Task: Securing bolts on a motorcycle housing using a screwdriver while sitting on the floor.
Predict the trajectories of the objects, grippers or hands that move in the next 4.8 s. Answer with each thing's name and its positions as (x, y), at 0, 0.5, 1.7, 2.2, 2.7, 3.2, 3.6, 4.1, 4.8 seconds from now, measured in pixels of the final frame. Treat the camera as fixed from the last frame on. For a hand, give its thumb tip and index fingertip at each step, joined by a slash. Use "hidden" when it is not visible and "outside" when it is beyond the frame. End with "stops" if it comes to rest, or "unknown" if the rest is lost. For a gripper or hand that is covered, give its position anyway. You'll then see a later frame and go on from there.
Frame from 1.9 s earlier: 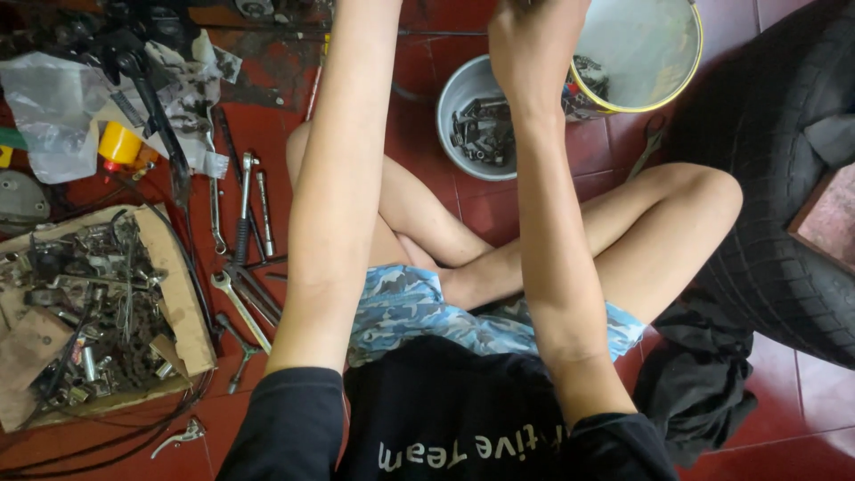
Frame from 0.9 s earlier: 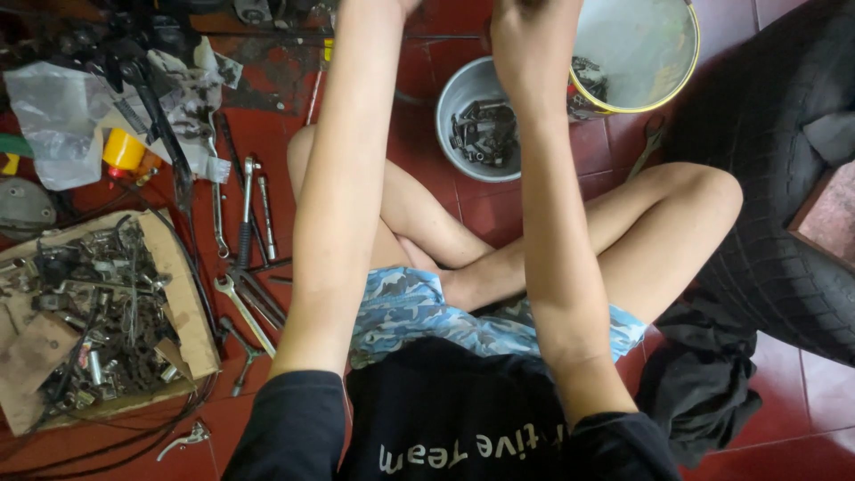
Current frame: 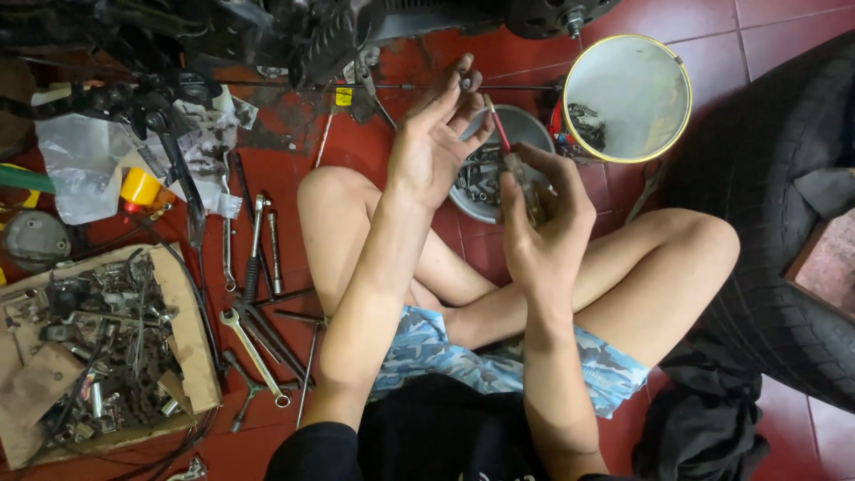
red-shaft screwdriver with clear handle: (510, 156) (501, 142) (478, 28) (475, 33) (472, 30) (476, 33) (466, 39) (462, 40) (472, 39)
left hand: (453, 93)/(464, 63) (462, 84)/(473, 56) outside outside outside outside outside outside outside
right hand: (505, 184)/(515, 154) (497, 167)/(507, 142) (476, 39)/(486, 18) (476, 37)/(482, 26) (476, 39)/(476, 28) (472, 61)/(479, 10) (471, 50)/(468, 32) (472, 53)/(466, 42) (485, 49)/(478, 37)

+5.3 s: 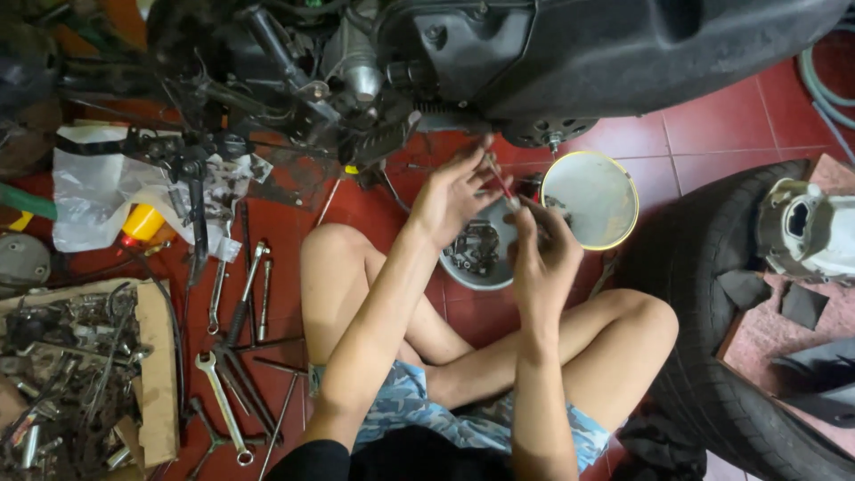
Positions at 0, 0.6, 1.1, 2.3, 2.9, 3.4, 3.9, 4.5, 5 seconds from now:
red-shaft screwdriver with clear handle: (514, 203) (518, 247) (519, 248) (520, 244) (500, 79) (500, 80) (494, 74) (543, 247) (525, 223)
small metal screw: (486, 155) (491, 183) (490, 190) (483, 178) (424, 209) (415, 220) hidden hidden hidden
left hand: (482, 149)/(491, 136) (483, 184)/(485, 168) (488, 190)/(488, 178) (494, 188)/(486, 164) (434, 215)/(430, 203) (423, 225)/(420, 218) (426, 242)/(425, 231) (407, 233)/(416, 225) (465, 240)/(479, 224)
right hand: (524, 206)/(515, 204) (528, 259)/(525, 242) (528, 259)/(524, 242) (528, 252)/(527, 239) (507, 100)/(507, 78) (509, 99)/(508, 79) (501, 89)/(500, 73) (544, 255)/(538, 246) (519, 234)/(524, 232)

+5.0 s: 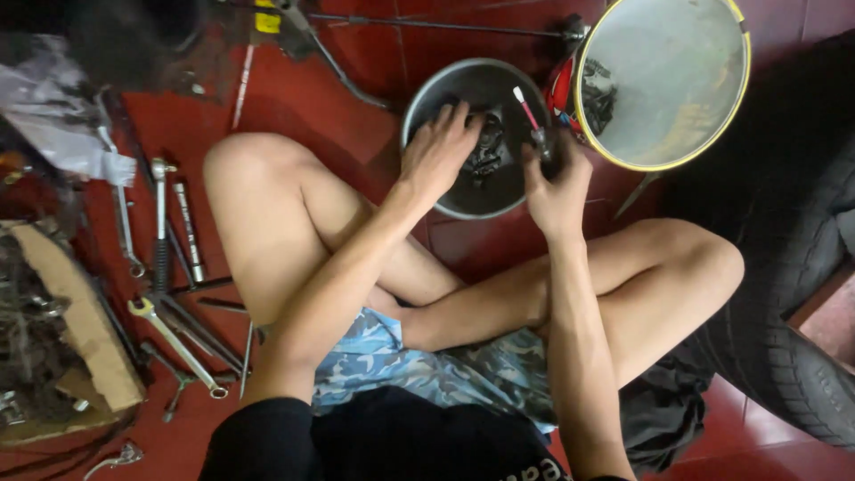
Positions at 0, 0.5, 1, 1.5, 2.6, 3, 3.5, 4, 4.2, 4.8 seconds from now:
red-shaft screwdriver with clear handle: (538, 135) (554, 123) (555, 121) (564, 130) (506, 154) (551, 217) (539, 227) (529, 242) (531, 243) (526, 247)
dark metal bolt: hidden hidden hidden hidden hidden (480, 197) (426, 119) outside outside hidden
left hand: (454, 139)/(475, 117) (465, 123)/(482, 95) (468, 122)/(486, 80) (434, 51)/(444, 39) (407, 61)/(407, 58) (473, 214)/(471, 199) (453, 129)/(444, 109) outside outside outside
right hand: (526, 151)/(533, 149) (542, 136)/(547, 127) (542, 134)/(548, 124) (539, 143)/(548, 145) (474, 167)/(476, 158) (496, 197)/(501, 198) (499, 203)/(499, 197) (494, 220)/(497, 214) (499, 223)/(500, 213) (497, 231)/(498, 217)

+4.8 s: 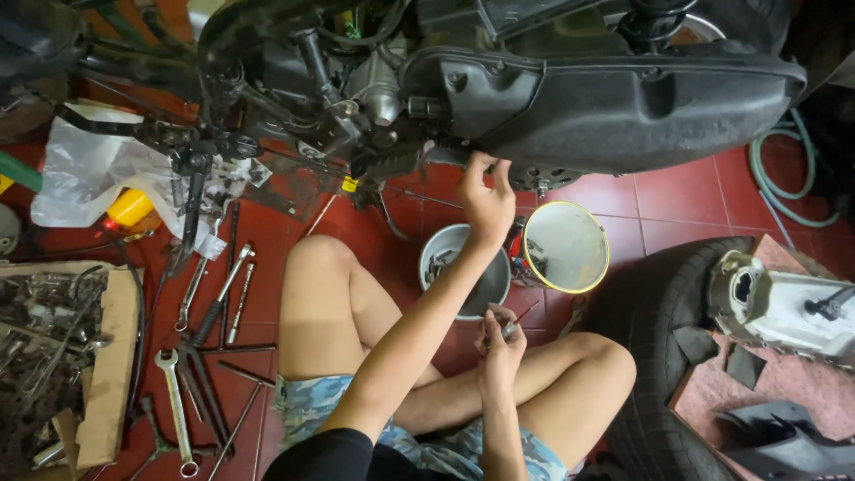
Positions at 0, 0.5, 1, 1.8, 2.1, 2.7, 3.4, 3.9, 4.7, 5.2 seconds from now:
red-shaft screwdriver with clear handle: (510, 327) (513, 327) (510, 326) (513, 329) (511, 329) (511, 327) (523, 309) (524, 312) (530, 318) (536, 323)
left hand: (505, 162)/(500, 164) (498, 160)/(497, 162) (505, 152)/(504, 160) (490, 153)/(499, 158) (491, 154)/(502, 160) (494, 151)/(498, 167) (502, 158)/(502, 170) (504, 163)/(509, 165) (502, 159)/(505, 166) (496, 152)/(504, 162)
right hand: (491, 315)/(490, 307) (492, 313)/(491, 308) (490, 312)/(490, 307) (494, 312)/(492, 307) (493, 311)/(491, 308) (491, 312)/(490, 306) (503, 290)/(503, 285) (503, 297)/(502, 292) (510, 301)/(509, 297) (517, 304)/(516, 301)

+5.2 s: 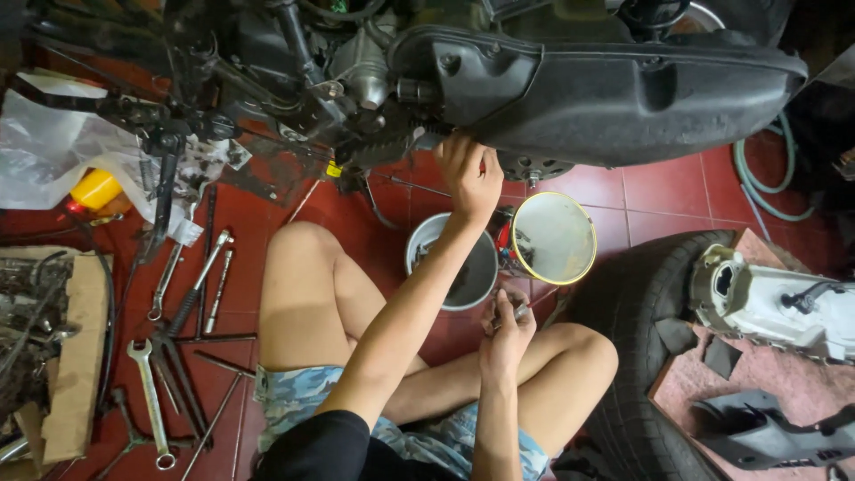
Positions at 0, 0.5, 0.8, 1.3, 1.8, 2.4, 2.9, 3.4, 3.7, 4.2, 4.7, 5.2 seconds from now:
red-shaft screwdriver with clear handle: (522, 310) (523, 312) (518, 309) (525, 278) (500, 192) (491, 169) (488, 167) (486, 166) (485, 162) (490, 171) (487, 159) (500, 160)
left hand: (486, 134)/(494, 145) (476, 131)/(489, 146) (478, 132)/(485, 154) (472, 131)/(481, 138) (482, 136)/(478, 130) (479, 126)/(479, 124) (484, 127)/(480, 121) (481, 124)/(471, 120) (485, 129)/(481, 126) (487, 134)/(487, 130) (482, 126)/(477, 118) (481, 128)/(473, 115)
right hand: (503, 291)/(502, 288) (504, 293)/(503, 290) (499, 290)/(497, 289) (496, 266)/(498, 263) (501, 198)/(506, 184) (490, 174)/(490, 154) (488, 170)/(488, 151) (484, 170)/(489, 151) (492, 165)/(493, 148) (489, 165)/(492, 158) (483, 160)/(492, 156) (515, 168)/(498, 173)

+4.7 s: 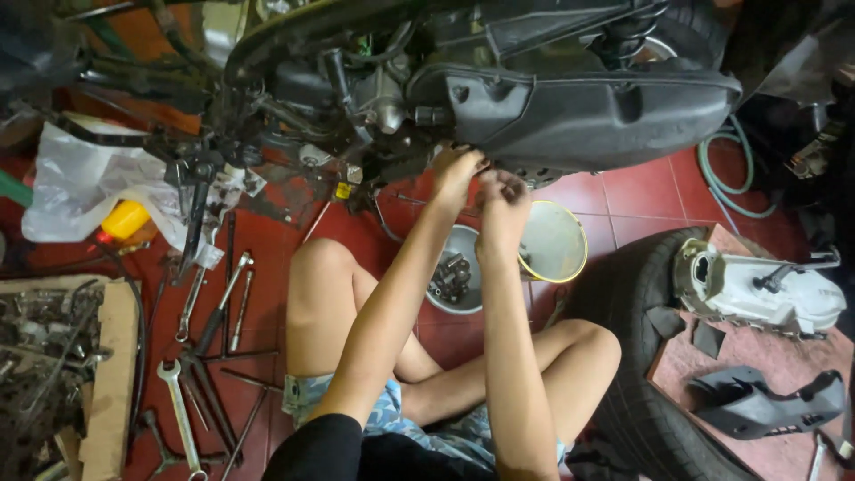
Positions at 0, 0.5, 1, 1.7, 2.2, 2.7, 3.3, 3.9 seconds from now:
left hand: (481, 152)/(475, 146) (481, 154)/(472, 143) (480, 156)/(472, 140) (477, 161)/(466, 149) (480, 160)/(467, 143) (476, 159)/(465, 144) (477, 153)/(462, 135) (474, 152)/(463, 136)
right hand: (490, 180)/(496, 176) (518, 185)/(503, 190) (498, 187)/(491, 191) (512, 187)/(499, 196) (503, 195)/(502, 185) (493, 200)/(503, 185) (493, 193)/(505, 175) (488, 197)/(498, 182)

